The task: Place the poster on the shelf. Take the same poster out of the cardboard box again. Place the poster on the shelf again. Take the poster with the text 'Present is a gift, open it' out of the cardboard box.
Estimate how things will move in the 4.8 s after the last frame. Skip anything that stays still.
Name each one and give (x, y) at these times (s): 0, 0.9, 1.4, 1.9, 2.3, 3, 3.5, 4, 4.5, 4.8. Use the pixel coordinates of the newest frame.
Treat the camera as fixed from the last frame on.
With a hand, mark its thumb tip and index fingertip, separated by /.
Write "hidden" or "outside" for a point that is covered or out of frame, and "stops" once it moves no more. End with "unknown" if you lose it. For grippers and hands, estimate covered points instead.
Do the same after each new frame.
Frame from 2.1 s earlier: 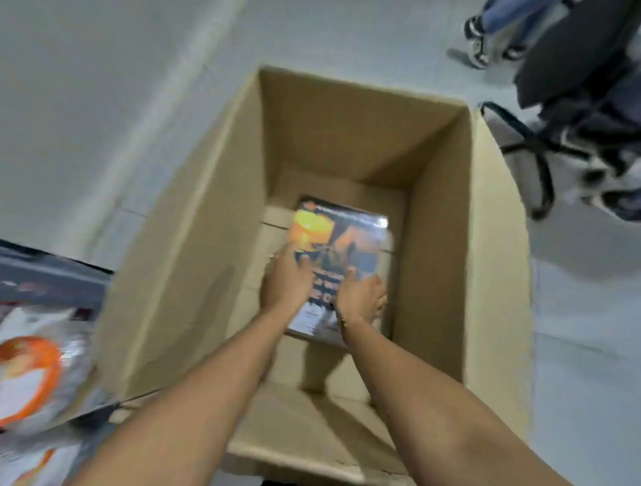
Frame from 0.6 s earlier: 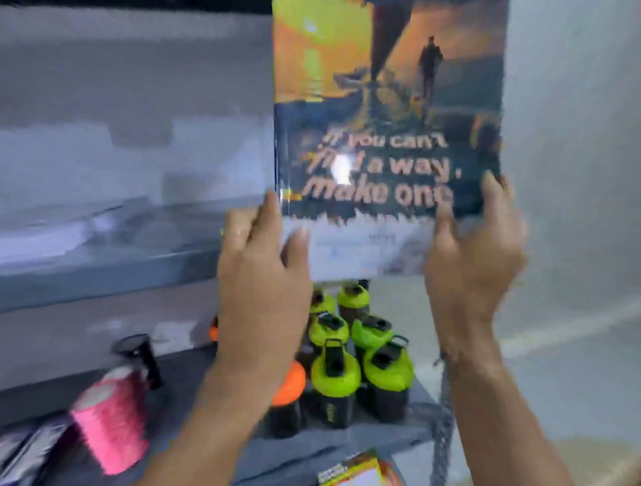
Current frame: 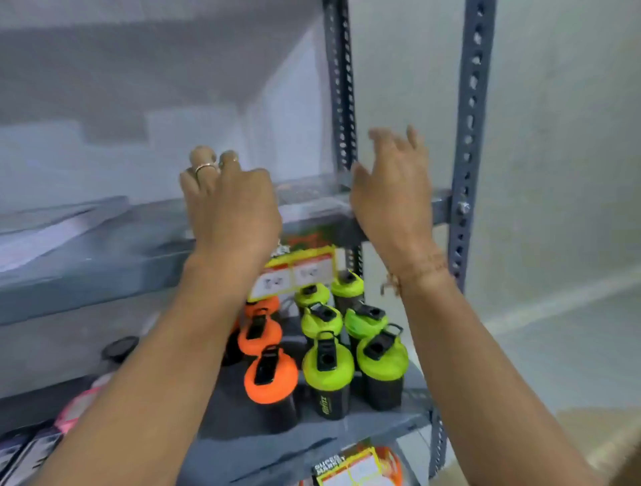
sunset 'If you can't find a way' poster booklet: hidden outside outside (377, 126) (248, 194) hidden hidden hidden (206, 215) (206, 215)
colorful 'Present is a gift' poster booklet: hidden hidden outside outside outside outside outside outside (376, 107) (237, 130)
left hand: (275, 198)/(275, 184) outside outside (274, 251)/(248, 208) (189, 207)/(183, 212) outside outside outside (271, 243)/(259, 221) (182, 185)/(174, 212)
right hand: (390, 167)/(389, 148) outside outside (488, 245)/(549, 205) (345, 177)/(342, 174) outside outside outside (446, 221)/(510, 194) (342, 137)/(339, 135)

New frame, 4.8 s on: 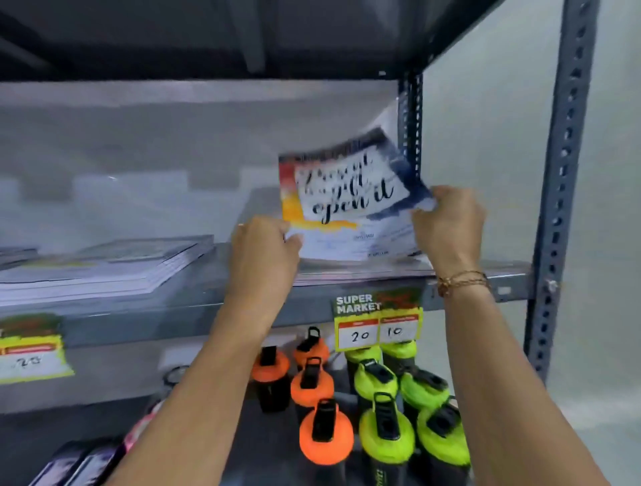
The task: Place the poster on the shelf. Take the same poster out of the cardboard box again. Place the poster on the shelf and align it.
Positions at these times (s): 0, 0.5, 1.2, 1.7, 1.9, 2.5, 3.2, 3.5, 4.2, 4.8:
colorful 'Present is a gift' poster booklet: (353, 200) (374, 269) (374, 269) (374, 269) (374, 269) (374, 269) hidden hidden hidden hidden
colorful 'Present is a gift' poster booklet: outside outside outside outside outside (383, 163) (368, 237) (370, 236) stops
left hand: (293, 239)/(285, 261) (503, 357)/(516, 346) outside outside outside (308, 212)/(305, 221) (324, 252)/(319, 254) (319, 255)/(315, 257) (302, 271)/(296, 256) (301, 272)/(293, 255)
right hand: (432, 210)/(427, 207) outside outside outside outside (463, 191)/(461, 180) (403, 250)/(410, 262) (413, 250)/(411, 251) (419, 256)/(423, 247) (421, 257)/(423, 247)

